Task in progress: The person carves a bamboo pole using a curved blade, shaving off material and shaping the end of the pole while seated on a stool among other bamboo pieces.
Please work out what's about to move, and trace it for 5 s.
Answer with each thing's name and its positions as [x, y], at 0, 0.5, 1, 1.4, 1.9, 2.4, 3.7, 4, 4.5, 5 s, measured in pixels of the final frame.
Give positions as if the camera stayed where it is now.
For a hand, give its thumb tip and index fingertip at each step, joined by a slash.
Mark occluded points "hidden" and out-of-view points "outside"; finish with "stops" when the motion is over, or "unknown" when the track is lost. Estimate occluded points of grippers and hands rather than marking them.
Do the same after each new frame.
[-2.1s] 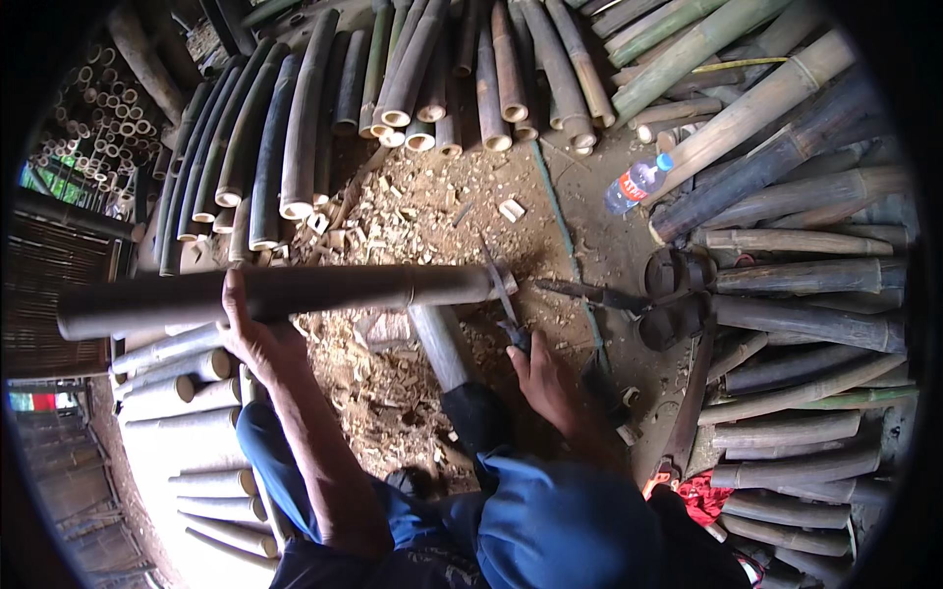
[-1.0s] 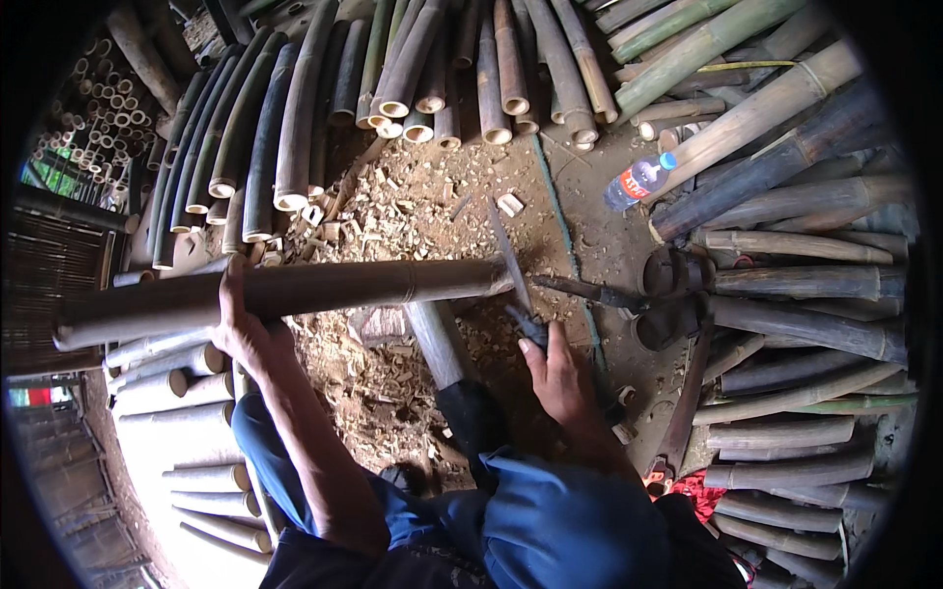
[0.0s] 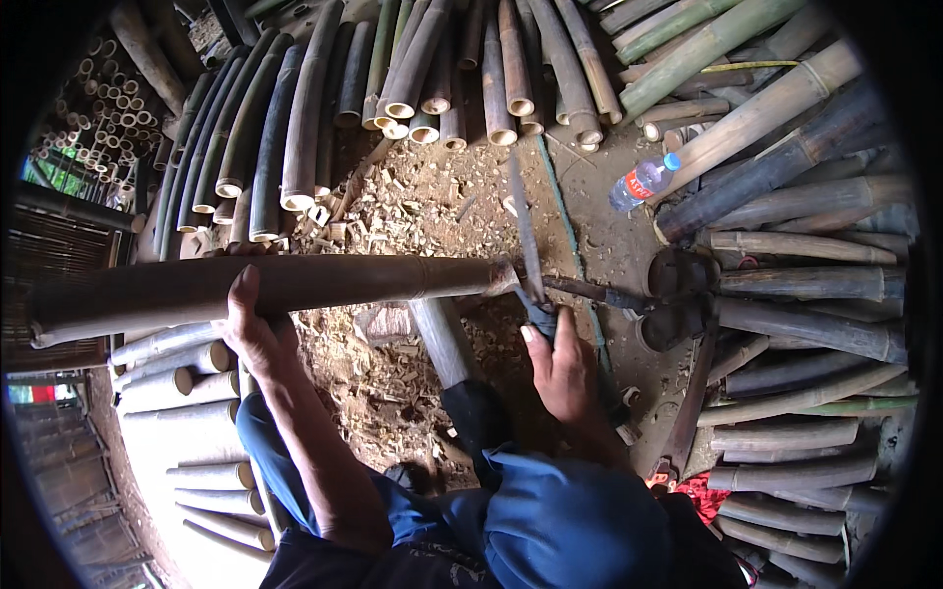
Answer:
long brown bamboo pole: [277, 286] [267, 289] [284, 297] [277, 293] [291, 287] [284, 299] [279, 267] [272, 254] [319, 279] [377, 196]
curved knife with wrapped handle: [532, 269] [525, 267] [516, 266] [503, 276] [509, 280] [503, 274] [525, 257] [548, 207] [534, 216] [534, 216]
straight dark knife: [597, 292] [597, 292] [597, 292] [597, 292] [597, 292] [597, 292] [597, 292] [597, 292] [562, 304] [437, 376]
left hand: [243, 273]/[240, 250] [245, 294]/[227, 251] [228, 284]/[231, 267] [242, 291]/[227, 270] [223, 298]/[221, 275] [234, 288]/[220, 267] [336, 268]/[316, 252] [243, 227]/[264, 218] [305, 265]/[315, 254] [344, 190]/[373, 165]
right hand: [529, 332]/[551, 312] [516, 321]/[543, 298] [517, 311]/[541, 295] [508, 307]/[525, 302] [510, 332]/[527, 325] [505, 314]/[524, 301] [529, 288]/[552, 266] [570, 240]/[585, 220] [615, 305]/[611, 285] [553, 343]/[546, 337]

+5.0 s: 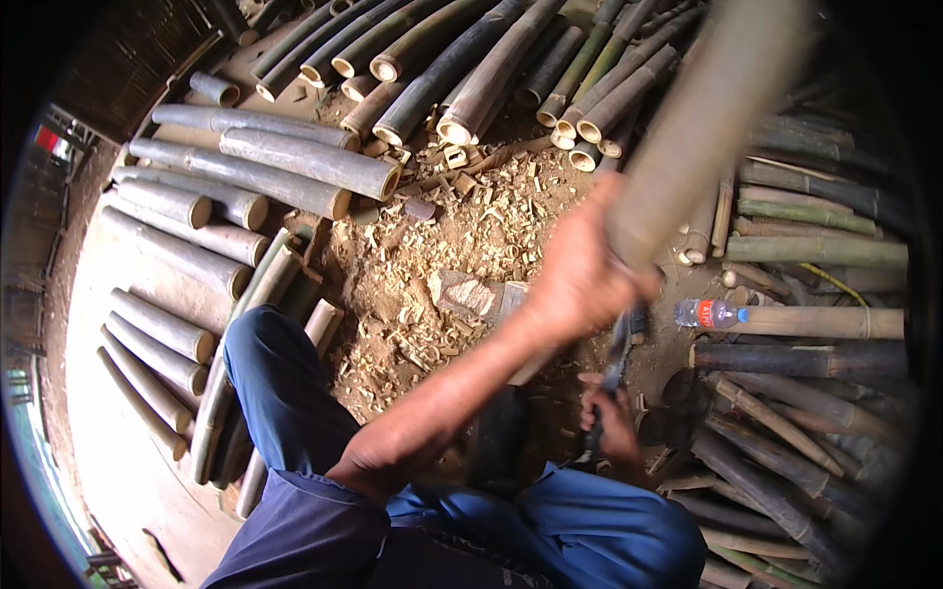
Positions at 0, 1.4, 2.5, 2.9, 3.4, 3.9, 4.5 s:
long brown bamboo pole: [641, 221] [660, 363] [483, 148] [482, 162] stops
straight dark knife: [610, 386] [560, 287] [587, 326] [447, 198] [446, 226] [492, 239] [508, 287]
left hand: [634, 199]/[633, 189] [674, 400]/[705, 351] [515, 231]/[486, 181] [462, 260]/[466, 250] [453, 244]/[451, 251] [456, 255]/[436, 267] [474, 274]/[459, 265]
right hand: [593, 394]/[588, 386] [568, 357]/[572, 349] [586, 349]/[582, 334] [500, 362]/[537, 350] [495, 359]/[538, 339] [564, 506]/[580, 493] [577, 515]/[578, 497]

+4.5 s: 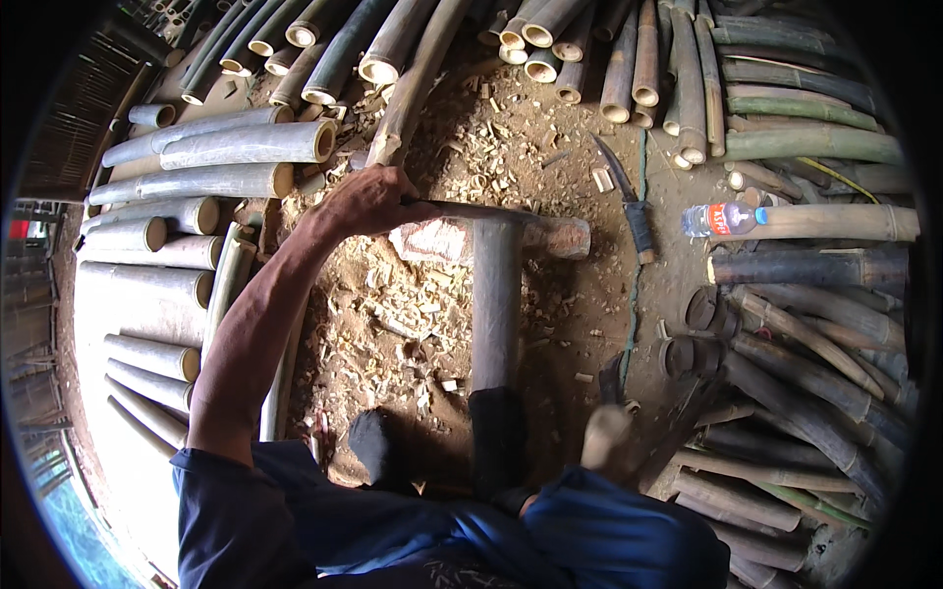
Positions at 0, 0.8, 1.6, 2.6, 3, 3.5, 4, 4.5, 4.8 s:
straight dark knife: [442, 209] [457, 209] [447, 213] [461, 204] [446, 269] [439, 291] [429, 292] [441, 283] [438, 282]
thick pale bamboo mallet: [607, 442] [575, 239] [729, 96] [672, 193] [650, 256] [631, 262] [544, 290] [573, 299] [579, 296]
left hand: [433, 214]/[417, 210] [437, 216]/[413, 210] [433, 222]/[401, 214] [424, 210]/[413, 204] [418, 272]/[410, 259] [409, 301]/[400, 285] [397, 293]/[396, 286] [402, 287]/[399, 281] [392, 285]/[399, 277]
right hand: [607, 473]/[607, 450] [590, 299]/[614, 230] [671, 153]/[691, 91] [717, 269]/[636, 234] [646, 314]/[645, 285] [626, 317]/[630, 277] [599, 351]/[604, 288] [600, 312]/[583, 276] [615, 301]/[598, 273]

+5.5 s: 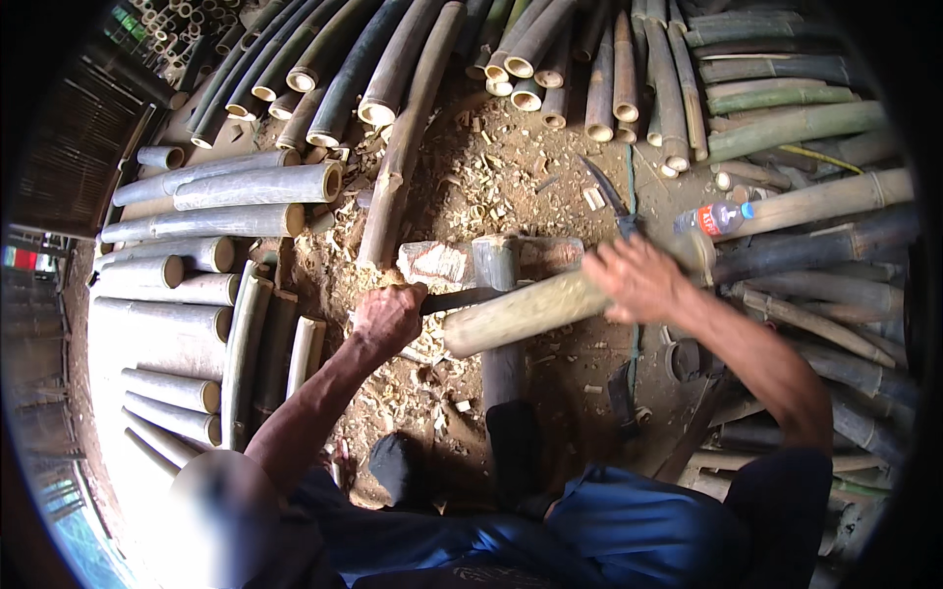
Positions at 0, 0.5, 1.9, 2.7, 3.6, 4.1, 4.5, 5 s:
straight dark knife: [445, 300] [447, 285] [451, 244] [455, 245] [459, 246] [445, 247] [446, 302] [445, 304]
thick pale bamboo mallet: [575, 296] [571, 305] [578, 228] [590, 165] [534, 210] [593, 221] [593, 247] [550, 260]
left hand: [412, 300]/[415, 297] [425, 285]/[428, 281] [436, 256]/[406, 251] [433, 260]/[405, 256] [443, 260]/[407, 263] [419, 249]/[400, 253] [420, 314]/[408, 301] [412, 305]/[402, 307]
right hand: [610, 298]/[595, 266] [619, 308]/[604, 255] [588, 304]/[610, 246] [570, 245]/[601, 191] [550, 274]/[567, 209] [604, 278]/[594, 234] [591, 290]/[596, 249] [586, 310]/[587, 238]

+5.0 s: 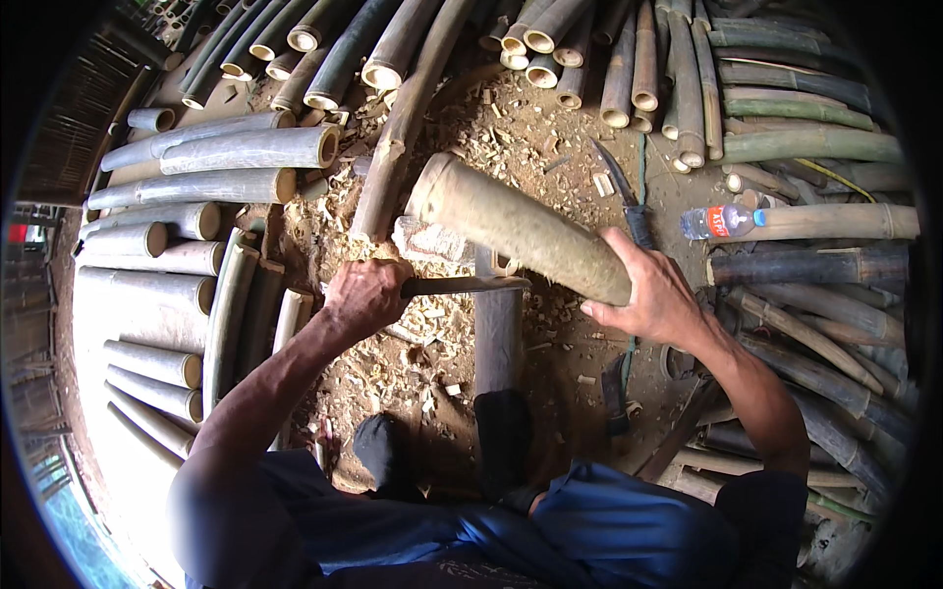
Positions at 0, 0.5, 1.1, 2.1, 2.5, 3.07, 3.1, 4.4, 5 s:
straight dark knife: [441, 286] [440, 279] [437, 279] [437, 271] [437, 259] [440, 213] [446, 215] [451, 233] [456, 233]
thick pale bamboo mallet: [560, 250] [576, 283] [565, 281] [549, 314] [581, 220] [638, 233] [637, 233] [565, 271] [576, 206]
left hand: [405, 285]/[396, 286] [399, 276]/[394, 278] [393, 279]/[394, 277] [393, 269]/[394, 265] [422, 283]/[420, 256] [427, 231]/[401, 240] [431, 234]/[404, 240] [436, 244]/[405, 238] [441, 249]/[403, 250]
right hand: [594, 306]/[600, 231] [607, 306]/[583, 254] [594, 305]/[573, 254] [577, 298]/[559, 261] [623, 258]/[628, 207] [633, 274]/[634, 218] [631, 274]/[635, 217] [562, 297]/[576, 213] [556, 275]/[591, 189]

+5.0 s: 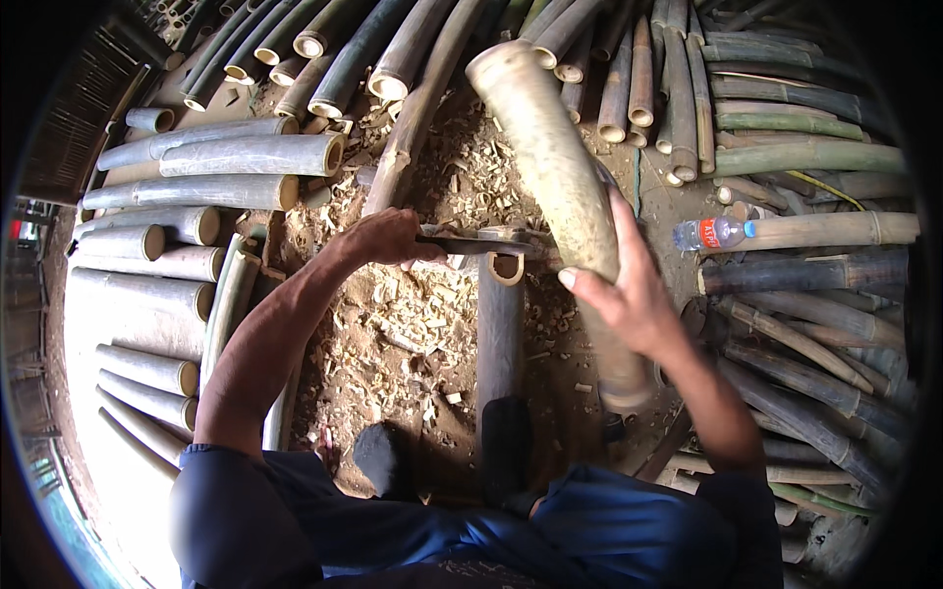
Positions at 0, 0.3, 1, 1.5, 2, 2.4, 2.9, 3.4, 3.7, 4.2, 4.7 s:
straight dark knife: [460, 244] [446, 252] [431, 285] [430, 282] [426, 272] [450, 279] [454, 280] [452, 278] [452, 271] [471, 244] [468, 250]
thick pale bamboo mallet: [581, 221] [569, 278] [555, 305] [546, 312] [554, 279] [544, 365] [640, 314] [652, 296] [652, 291] [645, 277] [629, 307]
left hand: [445, 260]/[406, 261] [438, 263]/[404, 259] [384, 283]/[382, 284] [385, 280]/[386, 278] [382, 268]/[384, 267] [417, 282]/[407, 279] [406, 284]/[408, 280] [409, 282]/[410, 273] [412, 277]/[412, 273] [452, 254]/[429, 259] [450, 258]/[430, 256]
right hand: [561, 286]/[594, 204] [568, 315]/[578, 247] [584, 319]/[552, 268] [570, 321]/[534, 278] [567, 305]/[537, 256] [571, 385]/[539, 339] [666, 334]/[657, 281] [663, 325]/[655, 275] [662, 315]/[661, 264] [635, 321]/[673, 262] [624, 333]/[644, 275]

